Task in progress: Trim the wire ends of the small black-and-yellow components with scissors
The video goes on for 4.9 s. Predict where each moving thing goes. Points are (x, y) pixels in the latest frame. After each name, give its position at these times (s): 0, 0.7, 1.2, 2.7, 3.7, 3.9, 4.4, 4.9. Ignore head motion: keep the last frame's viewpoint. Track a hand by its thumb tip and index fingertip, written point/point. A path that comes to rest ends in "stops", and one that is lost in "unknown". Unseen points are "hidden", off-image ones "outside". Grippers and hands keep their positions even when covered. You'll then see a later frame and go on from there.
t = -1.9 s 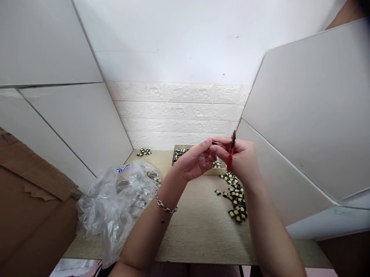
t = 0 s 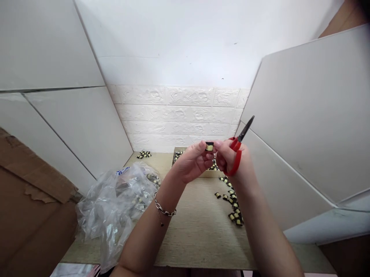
red-handled scissors: (236, 145) (255, 152) (248, 154) (231, 154) (231, 154) (231, 154) (229, 156) (228, 157)
small black-and-yellow component: (210, 147) (219, 157) (212, 147) (205, 144) stops
left hand: (204, 140)/(214, 147) (213, 149)/(227, 159) (211, 149)/(214, 142) (209, 151)/(208, 139) stops
right hand: (215, 142)/(222, 157) (224, 151)/(234, 172) (228, 152)/(236, 159) (229, 156)/(243, 167) (226, 157)/(240, 168) (227, 156)/(241, 169) (226, 160)/(238, 172) (224, 161)/(237, 173)

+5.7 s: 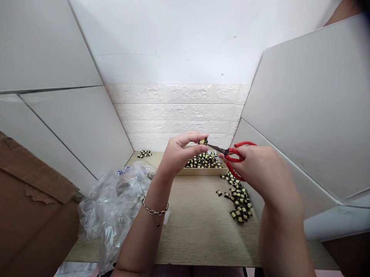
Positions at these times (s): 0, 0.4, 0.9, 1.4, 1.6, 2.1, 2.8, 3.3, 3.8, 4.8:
red-handled scissors: (231, 152) (228, 153) (227, 152) (218, 145) (208, 146) (198, 140) (238, 131) (263, 141) (266, 146) (270, 148)
small black-and-yellow component: (203, 142) (202, 142) (202, 139) (222, 153) (209, 146) (189, 134) (202, 135) (214, 143) (217, 145) (219, 147)
left hand: (208, 148)/(208, 137) (208, 148)/(209, 138) (206, 143)/(205, 136) (221, 153)/(225, 150) (209, 142)/(212, 142) (186, 131)/(193, 132) (202, 136)/(203, 133) (211, 141)/(215, 140) (217, 145)/(220, 143) (218, 148)/(220, 142)
right hand: (228, 156)/(241, 167) (223, 156)/(237, 167) (223, 155)/(236, 167) (217, 153)/(213, 154) (209, 150)/(206, 149) (206, 145)/(206, 133) (234, 130)/(230, 124) (285, 141)/(254, 123) (291, 153)/(256, 133) (306, 156)/(269, 139)

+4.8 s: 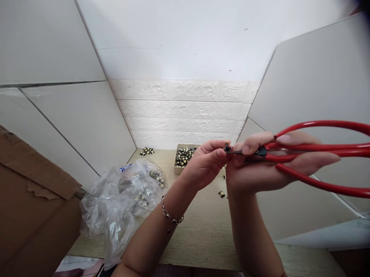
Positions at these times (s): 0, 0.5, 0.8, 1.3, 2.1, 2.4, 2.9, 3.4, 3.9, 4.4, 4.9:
red-handled scissors: (286, 152) (289, 156) (289, 156) (289, 156) (288, 156) (289, 156) (292, 156) (314, 145) (345, 140) (329, 132) (289, 126)
small black-and-yellow component: (221, 194) (221, 194) (221, 194) (221, 194) (221, 194) (221, 194) (221, 194) (221, 194) (228, 193) (224, 176) (219, 152)
left hand: (226, 150)/(228, 144) (229, 153)/(230, 145) (230, 153)/(230, 145) (229, 153)/(230, 145) (230, 152)/(230, 145) (229, 152)/(230, 145) (232, 153)/(232, 146) (195, 152)/(198, 153) (228, 192)/(222, 187) (229, 194)/(225, 187) (216, 154)/(214, 154)
right hand: (329, 163)/(287, 143) (335, 168)/(292, 142) (329, 170)/(292, 144) (332, 170)/(291, 142) (332, 166)/(289, 143) (331, 169)/(288, 141) (333, 169)/(291, 141) (353, 128)/(302, 128) outside/(340, 110) (355, 113)/(319, 106) (270, 121)/(271, 120)

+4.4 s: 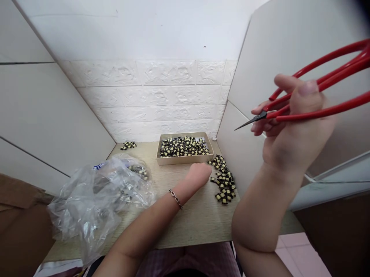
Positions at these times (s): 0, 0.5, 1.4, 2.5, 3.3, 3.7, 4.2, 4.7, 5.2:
red-handled scissors: (286, 106) (254, 104) (218, 122) (173, 129) (172, 133) (173, 132) (207, 118) (199, 124) (197, 122)
small black-and-yellow component: (195, 166) (174, 138) hidden (115, 108) (116, 110) (121, 111) (147, 114) hidden hidden
left hand: (211, 178)/(208, 172) (192, 141)/(192, 142) (172, 123)/(175, 128) (129, 115)/(135, 111) (124, 115)/(133, 113) (133, 115)/(142, 114) (162, 117)/(166, 117) (176, 123)/(186, 124) (175, 124)/(181, 126)
right hand: (308, 82)/(279, 78) (236, 100)/(238, 100) (195, 123)/(205, 119) (174, 149)/(171, 113) (181, 132)/(168, 134) (172, 141)/(162, 137) (189, 117)/(186, 125) (182, 132)/(179, 113) (182, 126)/(177, 120)

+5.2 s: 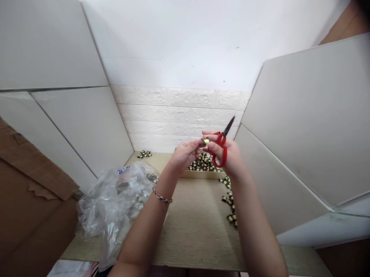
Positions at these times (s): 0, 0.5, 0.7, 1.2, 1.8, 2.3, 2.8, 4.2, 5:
red-handled scissors: (221, 142) (209, 147) (207, 148) (215, 150) (236, 153) (235, 154) (236, 147) (232, 146) (242, 154)
small black-and-yellow component: (206, 142) (198, 149) (198, 148) (204, 148) (204, 154) (205, 152) (211, 148) (210, 150) (214, 151)
left hand: (200, 141)/(204, 143) (200, 156)/(201, 142) (200, 154)/(201, 142) (203, 152)/(206, 144) (201, 152)/(208, 151) (197, 147)/(209, 150) (215, 155)/(213, 144) (217, 158)/(218, 145) (205, 141)/(216, 149)
right hand: (208, 144)/(204, 138) (200, 143)/(193, 145) (200, 142)/(193, 146) (208, 143)/(205, 162) (230, 154)/(227, 172) (228, 151)/(225, 172) (217, 149)/(217, 157) (215, 150)/(221, 163) (222, 152)/(226, 167)

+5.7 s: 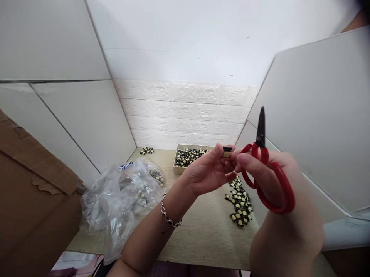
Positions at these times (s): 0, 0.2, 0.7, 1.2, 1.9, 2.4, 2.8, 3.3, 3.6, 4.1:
red-handled scissors: (261, 155) (260, 155) (260, 149) (258, 150) (255, 148) (255, 148) (244, 150) (241, 148) (248, 136) (248, 137)
small black-and-yellow component: (227, 152) (227, 152) (233, 150) (231, 152) (230, 152) (230, 151) (223, 147) (224, 142) (227, 139) (220, 140)
left hand: (217, 139)/(232, 151) (218, 139)/(234, 152) (238, 156)/(233, 146) (239, 161)/(234, 149) (236, 161)/(232, 149) (234, 157)/(230, 146) (216, 138)/(230, 148) (203, 132)/(229, 149) (230, 152)/(224, 129) (222, 146)/(222, 132)
right hand: (237, 156)/(236, 172) (237, 155)/(237, 172) (237, 150)/(249, 168) (235, 151)/(243, 165) (232, 151)/(246, 167) (232, 151)/(240, 169) (223, 153)/(220, 137) (220, 148)/(220, 139) (230, 131)/(223, 135) (233, 130)/(225, 141)

